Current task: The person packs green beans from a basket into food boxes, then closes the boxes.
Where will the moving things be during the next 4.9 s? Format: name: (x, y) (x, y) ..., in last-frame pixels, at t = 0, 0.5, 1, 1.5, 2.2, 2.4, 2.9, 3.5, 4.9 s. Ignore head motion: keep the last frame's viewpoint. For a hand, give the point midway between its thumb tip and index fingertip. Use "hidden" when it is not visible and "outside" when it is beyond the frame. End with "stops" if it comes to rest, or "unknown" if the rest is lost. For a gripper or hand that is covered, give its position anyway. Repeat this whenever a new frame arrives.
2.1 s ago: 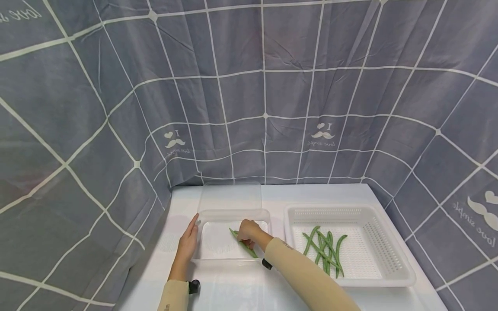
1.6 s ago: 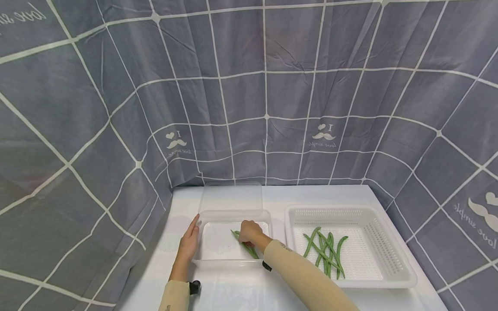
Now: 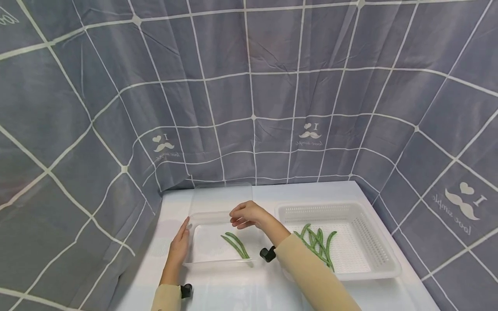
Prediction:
right hand: (227, 217) (241, 203) (257, 196) (276, 195) (293, 195) (299, 197) (316, 206) (324, 219) (331, 242)

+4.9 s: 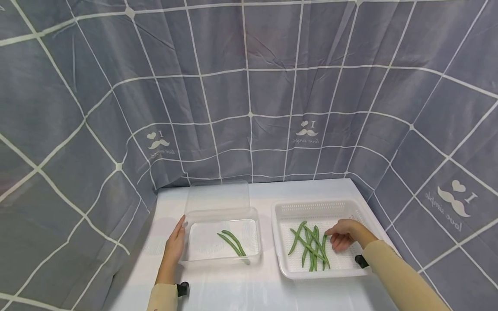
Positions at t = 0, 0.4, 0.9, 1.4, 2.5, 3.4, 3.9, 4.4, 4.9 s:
curved green bean: (324, 245) (323, 246) (323, 246) (324, 245) (325, 233) (309, 221) (289, 213) (272, 211) (260, 212)
right hand: (327, 240) (323, 241) (322, 242) (323, 241) (316, 227) (300, 213) (281, 206) (265, 203) (253, 205)

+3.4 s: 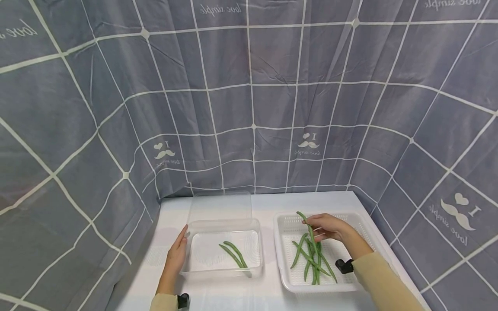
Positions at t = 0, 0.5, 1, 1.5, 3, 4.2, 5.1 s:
curved green bean: (310, 231) (291, 222) (274, 220) (262, 221) (239, 231) (231, 249) (230, 251)
right hand: (302, 223) (283, 215) (267, 213) (255, 215) (231, 226) (225, 248) (227, 252)

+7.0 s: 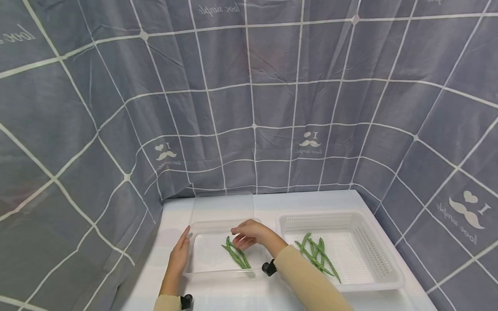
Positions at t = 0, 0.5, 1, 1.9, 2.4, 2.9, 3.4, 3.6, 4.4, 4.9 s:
right hand: (229, 234) (240, 224) (254, 219) (273, 215) (283, 216) (296, 219) (307, 223) (310, 226) (318, 232) (319, 239)

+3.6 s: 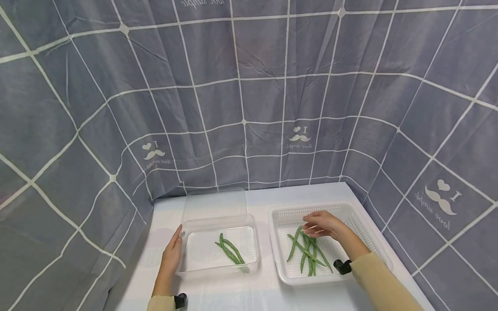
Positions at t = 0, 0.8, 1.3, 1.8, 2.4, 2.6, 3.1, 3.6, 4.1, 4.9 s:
long pale green bean: (319, 251) (319, 251) (319, 251) (319, 245) (318, 244) (318, 243) (317, 239) (313, 235) (302, 225) (272, 215)
right hand: (302, 221) (310, 226) (311, 232) (310, 238) (309, 238) (309, 238) (307, 234) (304, 230) (294, 219) (265, 207)

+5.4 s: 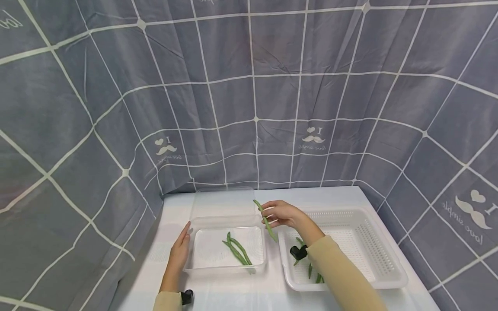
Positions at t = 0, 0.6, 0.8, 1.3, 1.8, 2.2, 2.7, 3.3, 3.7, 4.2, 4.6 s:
long pale green bean: (265, 219) (250, 226) (246, 229) (241, 236) (238, 242) (237, 245) (237, 248) stops
right hand: (258, 213) (242, 219) (238, 222) (232, 230) (229, 239) (228, 243) stops

